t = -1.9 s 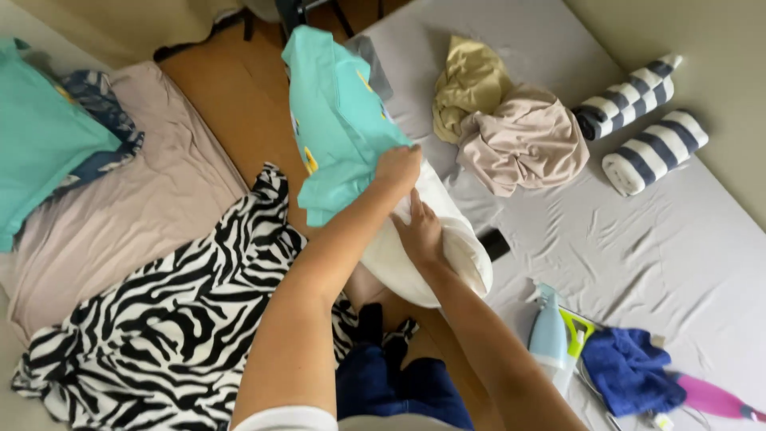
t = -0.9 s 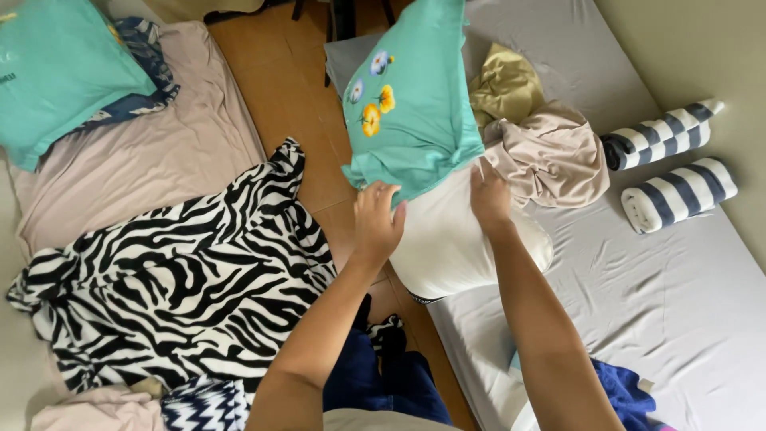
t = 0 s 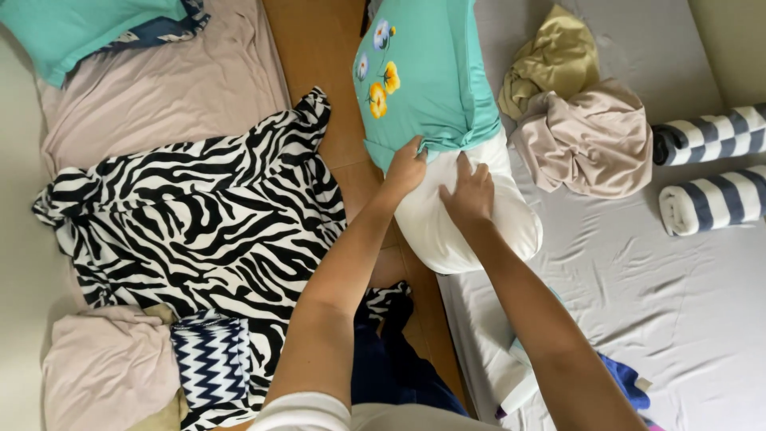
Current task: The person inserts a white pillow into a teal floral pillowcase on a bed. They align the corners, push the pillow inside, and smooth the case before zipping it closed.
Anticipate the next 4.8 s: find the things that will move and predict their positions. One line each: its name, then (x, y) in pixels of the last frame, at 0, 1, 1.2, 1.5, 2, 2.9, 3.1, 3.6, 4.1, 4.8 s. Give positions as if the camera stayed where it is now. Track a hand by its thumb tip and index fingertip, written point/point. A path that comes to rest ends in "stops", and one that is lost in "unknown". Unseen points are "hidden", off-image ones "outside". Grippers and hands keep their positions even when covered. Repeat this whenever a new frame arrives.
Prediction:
teal floral pillowcase: (425, 74) (451, 92) (478, 95) (472, 99) (482, 108) (479, 109) (497, 97) (499, 89) (487, 79) (498, 126)
white pillow: (467, 210) (507, 219) (512, 221) (506, 233) (505, 242) (529, 229) (547, 218) (524, 224) (496, 233) (525, 264)
left hand: (426, 149)/(424, 139) (479, 177)/(481, 166) (506, 185)/(507, 172) (453, 189)/(452, 179) (463, 198)/(461, 190) (470, 216)/(467, 209) (468, 195)/(471, 180) (512, 183)/(510, 180) (503, 170)/(507, 160) (510, 222)/(534, 205)
right hand: (441, 189)/(464, 153) (443, 214)/(445, 202) (478, 187)/(473, 178) (500, 177)/(489, 174) (524, 192)/(513, 201) (472, 217)/(486, 208) (500, 204)/(513, 193) (530, 168)/(541, 160) (518, 177)/(533, 166) (561, 198)/(539, 205)

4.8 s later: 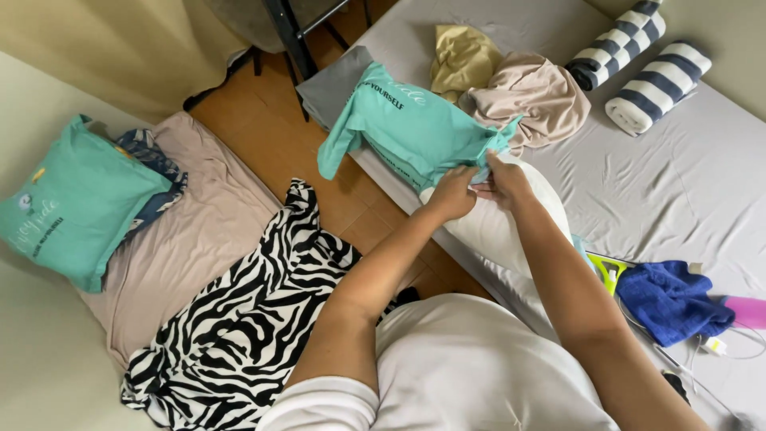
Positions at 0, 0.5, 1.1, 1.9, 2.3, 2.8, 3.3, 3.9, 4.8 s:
teal floral pillowcase: (413, 128) (401, 131) (394, 148) (388, 158) (393, 130) (377, 159) (368, 166) (370, 172) (417, 127)
white pillow: (503, 218) (482, 225) (485, 230) (471, 250) (501, 208) (493, 220) (476, 243) (486, 251) (523, 225)
left hand: (469, 191)/(478, 168) (418, 145)/(415, 146) (440, 157)/(429, 148) (402, 143)/(390, 151) (388, 145)/(376, 154) (453, 188)/(431, 173) (420, 211)/(421, 206) (449, 202)/(440, 206) (467, 173)/(445, 165)
right hand: (494, 151)/(483, 166) (474, 162)/(470, 166) (496, 164)/(490, 166) (511, 175)/(482, 175) (487, 160)/(462, 157) (435, 222)/(426, 225) (472, 178)/(486, 153) (461, 207)/(467, 181) (484, 191)/(506, 179)

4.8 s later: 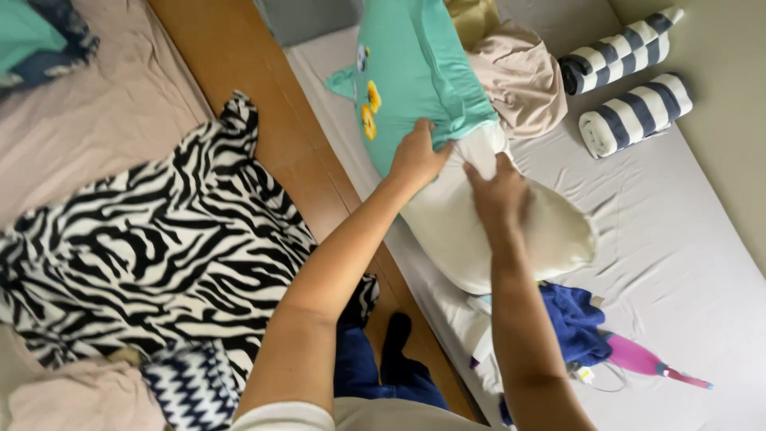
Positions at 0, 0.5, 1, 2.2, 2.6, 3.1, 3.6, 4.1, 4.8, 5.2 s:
teal floral pillowcase: (413, 74) (396, 76) (362, 83) (307, 108) (361, 113) (390, 72) (408, 54) (426, 58) (424, 88) (412, 91)
white pillow: (491, 215) (460, 193) (444, 181) (417, 197) (429, 222) (423, 195) (453, 177) (481, 185) (480, 203) (494, 186)
left hand: (452, 146)/(431, 128) (438, 152)/(435, 135) (410, 149)/(402, 132) (386, 125)/(383, 122) (459, 162)/(462, 161) (445, 140)/(441, 138) (387, 143)/(380, 129) (431, 127)/(424, 124) (477, 194)/(479, 194) (459, 189)/(458, 158)
right hand: (464, 170)/(490, 163) (416, 156)/(420, 151) (385, 172)/(393, 153) (393, 211)/(419, 150) (403, 189)/(401, 176) (429, 158)/(438, 141) (480, 150)/(496, 126) (451, 176)/(491, 143) (456, 167)/(458, 165) (471, 163)/(478, 155)

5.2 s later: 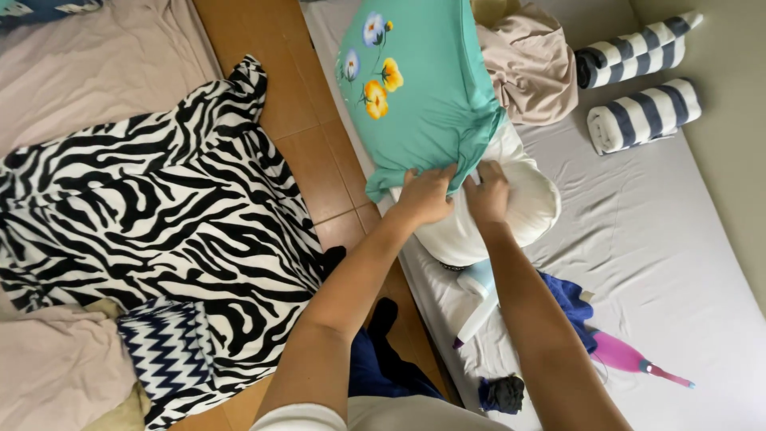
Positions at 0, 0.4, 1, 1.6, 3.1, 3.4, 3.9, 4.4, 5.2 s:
teal floral pillowcase: (416, 90) (413, 81) (431, 85) (454, 89) (448, 81) (431, 74) (416, 51) (411, 97) (436, 95)
white pillow: (485, 201) (504, 189) (517, 186) (529, 198) (509, 186) (504, 179) (493, 167) (484, 231) (516, 223)
left hand: (449, 199)/(453, 166) (445, 190)/(433, 160) (425, 188)/(428, 169) (473, 192)/(478, 182) (425, 168)/(419, 160) (419, 173)/(416, 163) (425, 118)/(427, 110) (493, 152)/(498, 155) (461, 152)/(454, 142)
right hand: (465, 174)/(474, 167) (470, 194)/(476, 178) (436, 207)/(461, 186) (509, 159)/(526, 157) (439, 208)/(416, 222) (448, 194)/(442, 200) (470, 164)/(461, 171) (525, 210)/(505, 203) (464, 198)/(505, 159)

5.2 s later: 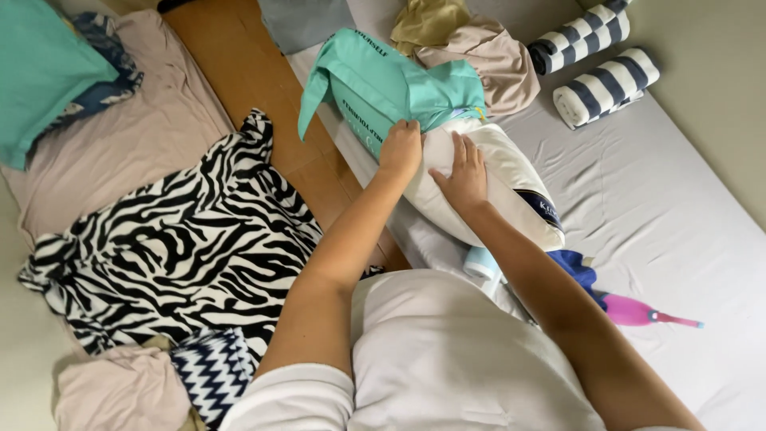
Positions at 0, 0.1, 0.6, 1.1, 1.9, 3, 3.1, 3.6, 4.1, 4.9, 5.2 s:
teal floral pillowcase: (389, 91) (390, 84) (393, 71) (357, 76) (335, 75) (343, 55) (346, 57) (346, 83) (353, 86) (371, 85) (368, 101)
white pillow: (481, 186) (486, 183) (477, 180) (471, 158) (434, 158) (438, 131) (443, 135) (458, 158) (460, 147) (428, 200) (432, 218)
left hand: (422, 136)/(414, 128) (424, 131)/(418, 123) (442, 109)/(439, 98) (423, 93)/(417, 84) (417, 122)/(419, 114) (374, 116)/(370, 124) (380, 109)/(376, 114) (421, 111)/(416, 107) (395, 144)/(387, 140) (407, 138)/(405, 141) (418, 190)/(416, 194)
right hand: (431, 173)/(457, 131) (436, 168)/(462, 127) (447, 148)/(451, 134) (426, 149)/(463, 111) (359, 117)/(361, 104) (399, 138)/(429, 111) (422, 123)/(441, 106) (463, 122)/(473, 113) (402, 172)/(425, 146) (405, 164)/(403, 162) (407, 163)/(399, 159)

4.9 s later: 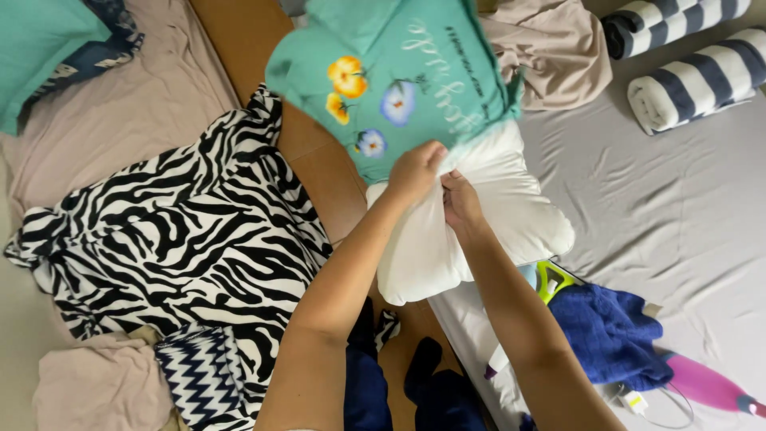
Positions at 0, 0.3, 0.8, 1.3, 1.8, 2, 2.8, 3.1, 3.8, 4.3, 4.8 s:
teal floral pillowcase: (401, 81) (397, 100) (380, 82) (369, 86) (350, 77) (334, 61) (355, 82) (349, 92) (362, 99) (355, 111) (401, 100)
white pillow: (467, 215) (472, 228) (460, 200) (459, 198) (461, 212) (451, 223) (484, 209) (492, 207) (491, 211) (507, 225) (517, 231)
left hand: (442, 150)/(441, 151) (453, 212)/(451, 214) (409, 177)/(404, 160) (354, 185)/(351, 179) (414, 166)/(412, 165) (457, 145)/(457, 147) (454, 134)/(466, 112) (423, 167)/(416, 146) (425, 154)/(419, 151) (439, 140)/(441, 137) (463, 157)/(463, 136)
right hand: (443, 171)/(440, 169) (447, 162)/(438, 156) (435, 166)/(434, 166) (396, 249)/(389, 269) (444, 267)/(434, 281) (484, 273)/(474, 280) (426, 204)/(463, 168) (429, 200)/(467, 165) (442, 205)/(465, 158) (475, 188)/(476, 165) (493, 187)/(510, 169)

